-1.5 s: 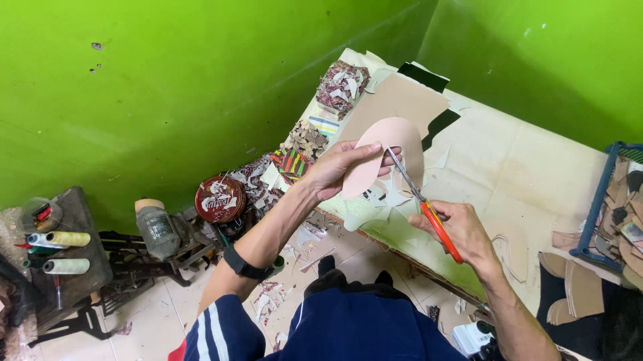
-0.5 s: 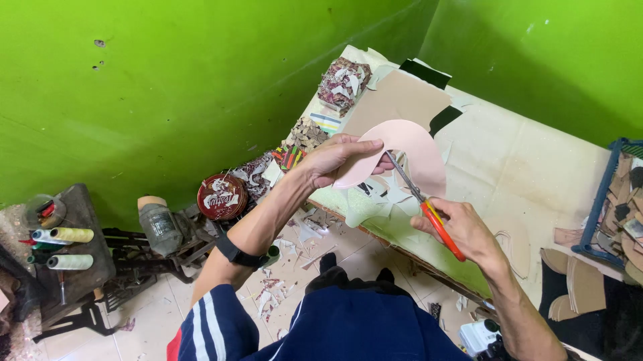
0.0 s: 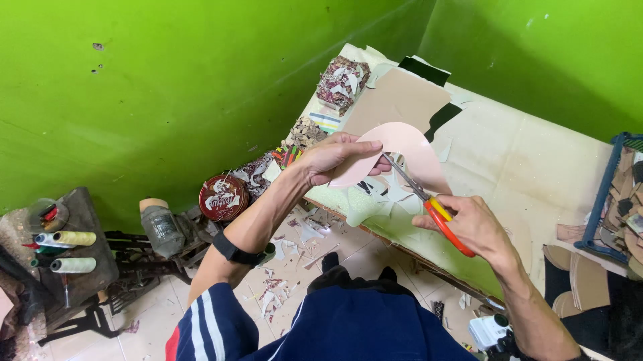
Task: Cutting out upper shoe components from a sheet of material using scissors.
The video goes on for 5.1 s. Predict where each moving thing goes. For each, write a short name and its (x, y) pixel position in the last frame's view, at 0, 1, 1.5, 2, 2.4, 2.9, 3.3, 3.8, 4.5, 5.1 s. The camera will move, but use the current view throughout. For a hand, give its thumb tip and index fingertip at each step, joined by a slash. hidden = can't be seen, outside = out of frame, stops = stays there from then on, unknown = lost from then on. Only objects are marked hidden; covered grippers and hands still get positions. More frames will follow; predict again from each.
red and yellow scissors: (428, 203) (440, 201) (529, 230) (536, 243) (520, 225) (507, 225) (524, 215) (496, 223) (516, 246) (516, 246)
pink U-shaped shoe upper piece: (400, 137) (412, 147) (475, 198) (509, 228) (500, 213) (490, 210) hidden hidden hidden hidden
stack of U-shaped shoe uppers: (518, 234) (518, 234) (518, 234) (518, 234) (518, 234) (504, 206) (519, 197) (478, 165) (489, 181) (500, 192)
left hand: (377, 144)/(387, 152) (391, 150)/(397, 157) (453, 190)/(454, 199) (464, 227)/(468, 220) (469, 223)/(463, 203) (460, 227)/(466, 198) (485, 210)/(468, 190) (453, 170)/(456, 172) (471, 170)/(474, 184) (486, 176)/(486, 188)
right hand: (414, 222)/(433, 222) (430, 225)/(450, 223) (496, 237)/(512, 229) (522, 251)/(535, 253) (509, 230)/(532, 232) (493, 229)/(516, 232) (510, 218)/(529, 220) (491, 225)/(503, 224) (471, 209)/(481, 189) (497, 200)/(494, 186)

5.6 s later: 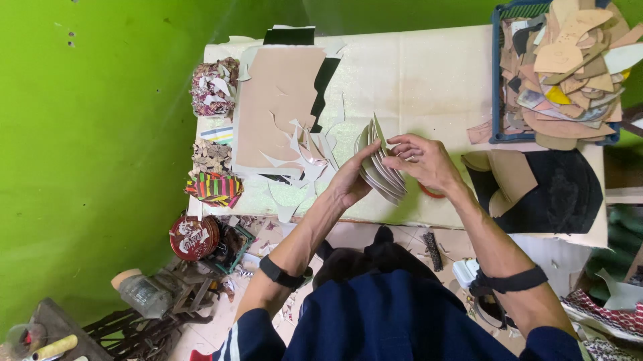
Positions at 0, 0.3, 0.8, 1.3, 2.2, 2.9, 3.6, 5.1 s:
stack of U-shaped shoe uppers: (379, 163) (380, 165) (386, 165) (388, 162) (390, 154) (392, 153) (390, 180) (348, 176)
brown fan-shaped pieces: (513, 173) (513, 173) (513, 173) (513, 173) (513, 173) (513, 173) (486, 164) (437, 115)
left hand: (374, 141)/(388, 147) (375, 143)/(388, 147) (384, 140)/(393, 144) (388, 139)/(396, 145) (364, 130)/(391, 146) (375, 134)/(386, 153) (385, 167)/(393, 173) (332, 151)/(353, 163)
right hand: (387, 163)/(390, 143) (391, 161)/(391, 143) (417, 146)/(407, 141) (397, 160)/(402, 143) (397, 158)/(397, 137) (398, 152)/(401, 126) (465, 178)/(513, 152) (423, 128)/(431, 100)

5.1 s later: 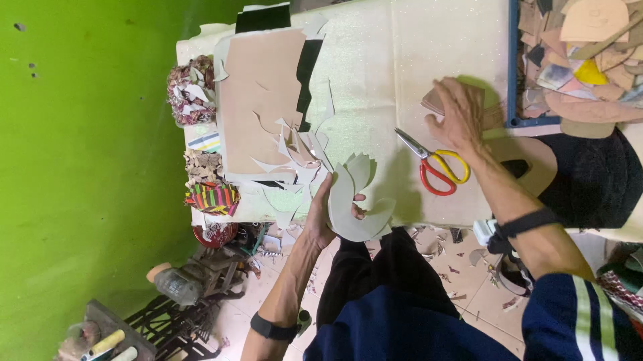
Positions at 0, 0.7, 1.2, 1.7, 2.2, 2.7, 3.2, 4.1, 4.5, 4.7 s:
stack of U-shaped shoe uppers: (349, 201) (367, 158) (393, 163) (398, 156) (401, 165) (449, 164) (474, 169) (511, 141) (519, 150) (512, 152)
left hand: (326, 174)/(353, 178) (343, 156)/(378, 152) (379, 140)/(407, 146) (378, 132)/(418, 146) (383, 138)/(423, 167) (400, 134)/(416, 124) (461, 203)/(482, 145) (504, 148)/(528, 108) (497, 153)/(492, 114) (444, 144)/(436, 113)
right hand: (433, 118)/(440, 82) (373, 208)/(388, 174) (403, 234)/(421, 152) (397, 226)/(418, 168) (389, 226)/(411, 171) (476, 218)/(444, 208) (474, 198)/(534, 170) (526, 162)/(584, 127) (525, 164)/(580, 141) (510, 169)/(545, 148)

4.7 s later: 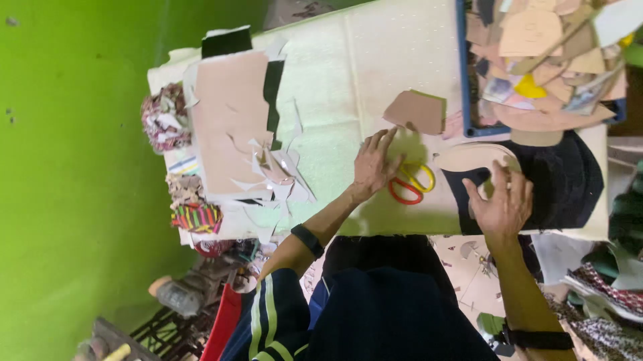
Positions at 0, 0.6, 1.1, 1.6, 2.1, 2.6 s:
stack of U-shaped shoe uppers: (480, 157) (500, 162) stops
pile of white and pink offcuts: (274, 172) (279, 167) (296, 198) (282, 206) (303, 223) (314, 229)
left hand: (405, 158)/(396, 128) (254, 149)/(228, 139) (280, 217)/(279, 198) (252, 220)/(256, 216) (255, 189)/(250, 173) (296, 236)/(298, 211)
right hand: (465, 183)/(496, 164) (329, 162)/(334, 146) (211, 113)/(203, 98) (215, 114)/(217, 110) (300, 234)/(305, 224) (261, 167)/(256, 146)

